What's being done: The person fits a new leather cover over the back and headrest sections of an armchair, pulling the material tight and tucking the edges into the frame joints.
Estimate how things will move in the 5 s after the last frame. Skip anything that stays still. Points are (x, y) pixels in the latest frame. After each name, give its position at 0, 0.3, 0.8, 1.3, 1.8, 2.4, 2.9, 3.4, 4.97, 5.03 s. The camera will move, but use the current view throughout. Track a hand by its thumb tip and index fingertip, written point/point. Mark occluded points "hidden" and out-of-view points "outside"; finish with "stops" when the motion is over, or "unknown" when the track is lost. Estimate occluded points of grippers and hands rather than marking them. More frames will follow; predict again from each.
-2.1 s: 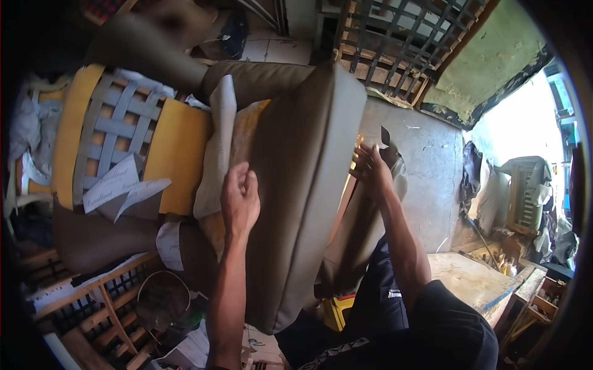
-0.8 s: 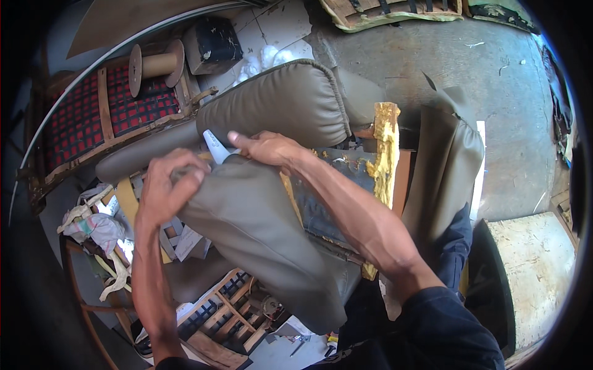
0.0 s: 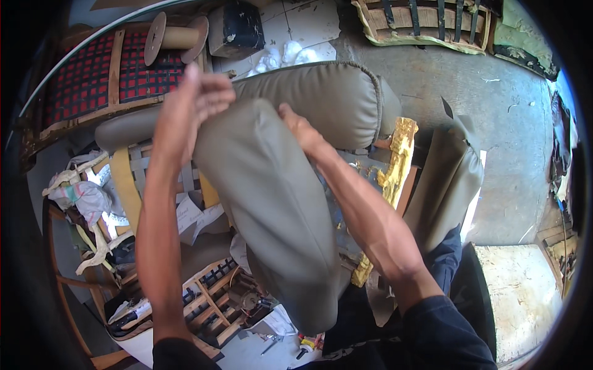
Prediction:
olive leather-covered seat cushion: (273, 213) (286, 206) (300, 209) (318, 220) (305, 230) (319, 220) (322, 220) (317, 222) (323, 228) (320, 232)
left hand: (190, 69)/(223, 81) (220, 105)/(256, 113) (260, 125)/(257, 114) (352, 228)/(303, 187) (283, 216)/(284, 206) (287, 125)/(286, 128) (300, 133)/(296, 136) (296, 136)/(301, 134) (329, 149)/(320, 144) (330, 144)/(322, 139)
right hand: (267, 124)/(277, 119) (287, 118)/(277, 116) (331, 79)/(341, 88) (387, 151)/(392, 136) (315, 159)/(334, 105) (284, 132)/(295, 88) (312, 143)/(336, 115) (316, 165)/(350, 139) (334, 179)/(355, 156) (338, 174)/(359, 150)

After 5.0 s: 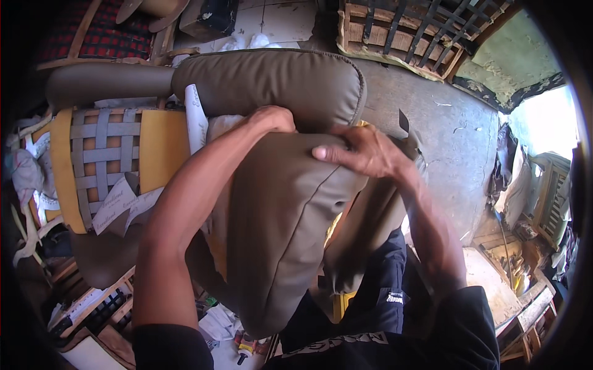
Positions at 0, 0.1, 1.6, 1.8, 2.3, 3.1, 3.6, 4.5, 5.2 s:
olive leather-covered seat cushion: (278, 217) (275, 222) (314, 200) (315, 191) (315, 199) (321, 191) (324, 191) (342, 180) (347, 182)
left hand: (286, 138)/(276, 132) (289, 132)/(279, 127) (321, 173)/(316, 154) (344, 229)/(323, 196) (354, 213)/(339, 189) (351, 178)/(343, 151) (345, 175)/(337, 149) (370, 143)/(357, 121) (354, 116)/(348, 118)
right hand: (310, 160)/(321, 144) (313, 156)/(324, 139) (391, 125)/(388, 124) (381, 119)/(377, 122) (389, 115)/(380, 117) (362, 115)/(367, 112) (377, 118)/(385, 107) (384, 131)/(377, 124) (370, 123)/(363, 126)

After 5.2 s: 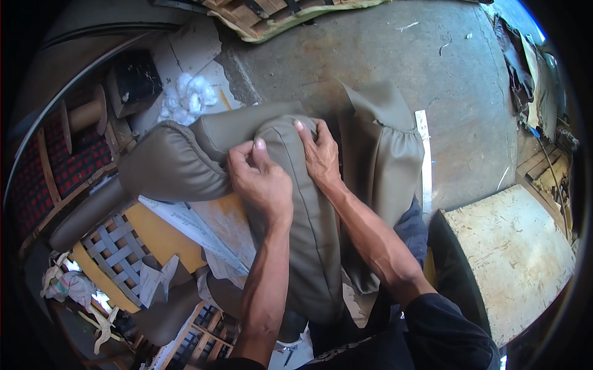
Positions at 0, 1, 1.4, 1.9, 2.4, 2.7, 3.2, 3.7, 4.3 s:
olive leather-covered seat cushion: (292, 217) (291, 222) (285, 219) (274, 237) (280, 238) (288, 248) (291, 268) (278, 267) (282, 268)
left hand: (257, 142)/(254, 148) (316, 163)/(299, 136) (327, 216)/(330, 193) (333, 243)/(334, 224) (321, 270)/(306, 253) (339, 308)/(324, 307) (334, 306)/(339, 295) (333, 287)/(333, 283) (340, 298)/(341, 281)
right hand: (298, 125)/(304, 124) (310, 146)/(323, 123) (326, 139)/(334, 111) (273, 125)/(283, 95) (280, 187)/(264, 159) (300, 234)/(276, 221) (307, 302)/(291, 290) (288, 282)/(285, 280) (215, 257)/(212, 252)

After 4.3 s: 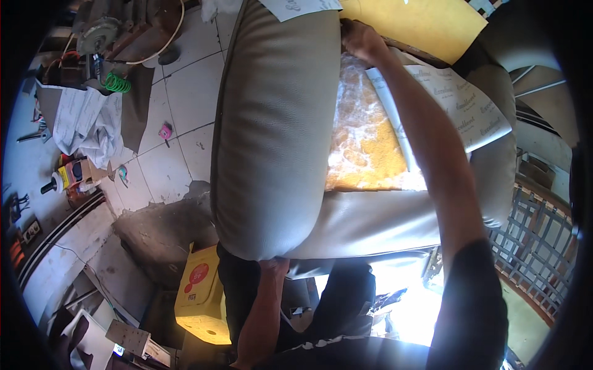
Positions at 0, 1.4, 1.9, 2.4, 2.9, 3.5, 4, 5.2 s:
olive leather-covered seat cushion: (380, 199) (371, 181) (367, 192) (371, 187) (367, 186) (381, 175) (386, 177) (398, 186)
olive leather footrest panel: (357, 265) (357, 265) (357, 265) (357, 265) (357, 265) (357, 265) (357, 265) (372, 254)
left hand: (252, 239)/(266, 225) (259, 245)/(264, 238) (271, 247)/(264, 241) (264, 238)/(251, 229) (250, 225)/(248, 215) (322, 213)/(329, 186) (343, 189)/(343, 161) (348, 264)/(364, 247)
right hand: (334, 35)/(334, 29) (359, 27)/(360, 20) (344, 110)/(344, 89) (305, 180)/(306, 171) (297, 171)/(300, 166) (336, 209)/(343, 183) (374, 191)/(379, 170) (374, 252)/(385, 262)

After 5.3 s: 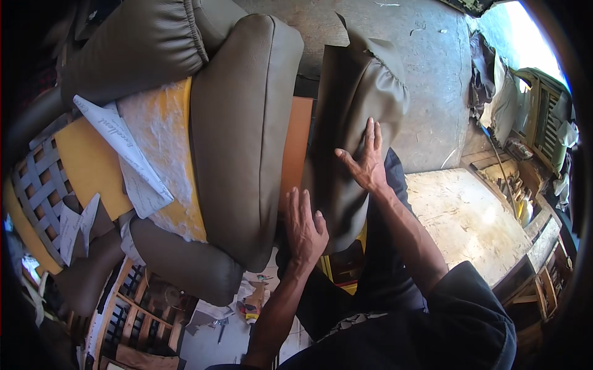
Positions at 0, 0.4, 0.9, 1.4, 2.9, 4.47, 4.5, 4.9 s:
olive leather-covered seat cushion: (227, 148) (227, 148) (227, 148) (200, 125) (221, 177) (216, 163) stops
olive leather footrest panel: (354, 143) (330, 137) (306, 144) (302, 139) (307, 150) stops
left hand: (318, 212)/(304, 189) (307, 206)/(297, 187) (276, 196)/(283, 174) (274, 217)/(269, 209) (251, 220)/(232, 223) (256, 253)/(250, 245) stops
right hand: (339, 150)/(376, 119) (312, 137)/(338, 103) (293, 140)/(316, 102) (293, 139)/(313, 101) (271, 125)/(233, 120) (275, 37)/(263, 37) (276, 36)/(264, 35) (284, 21)/(268, 25)

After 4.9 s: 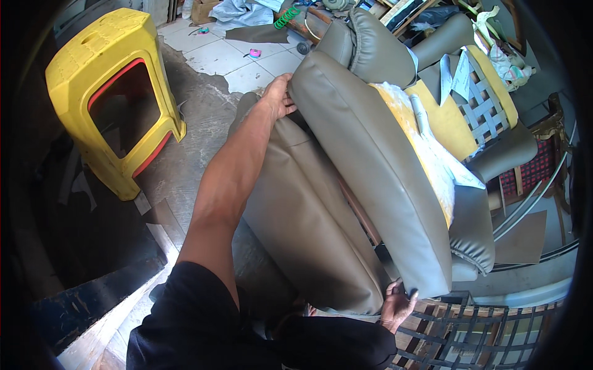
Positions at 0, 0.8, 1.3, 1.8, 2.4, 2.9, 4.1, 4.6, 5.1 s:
olive leather-covered seat cushion: (385, 166) (381, 174) (394, 202) (443, 284) (449, 283) (452, 277) (453, 249) stops
left hand: (292, 73)/(298, 79) (291, 70)/(300, 75) (317, 89)/(313, 82) (407, 295)/(446, 283) (417, 296)/(461, 274) (434, 294)/(475, 256) (462, 273)/(484, 231) (457, 272)/(481, 236) (455, 279)/(480, 240)
right hand: (419, 292)/(416, 283) (411, 299)/(412, 293) (398, 292)/(408, 277) (396, 294)/(396, 285) (425, 283)/(419, 279) (437, 288)/(415, 250) (429, 259)/(413, 234) (430, 259)/(425, 237) (418, 250)/(414, 238)

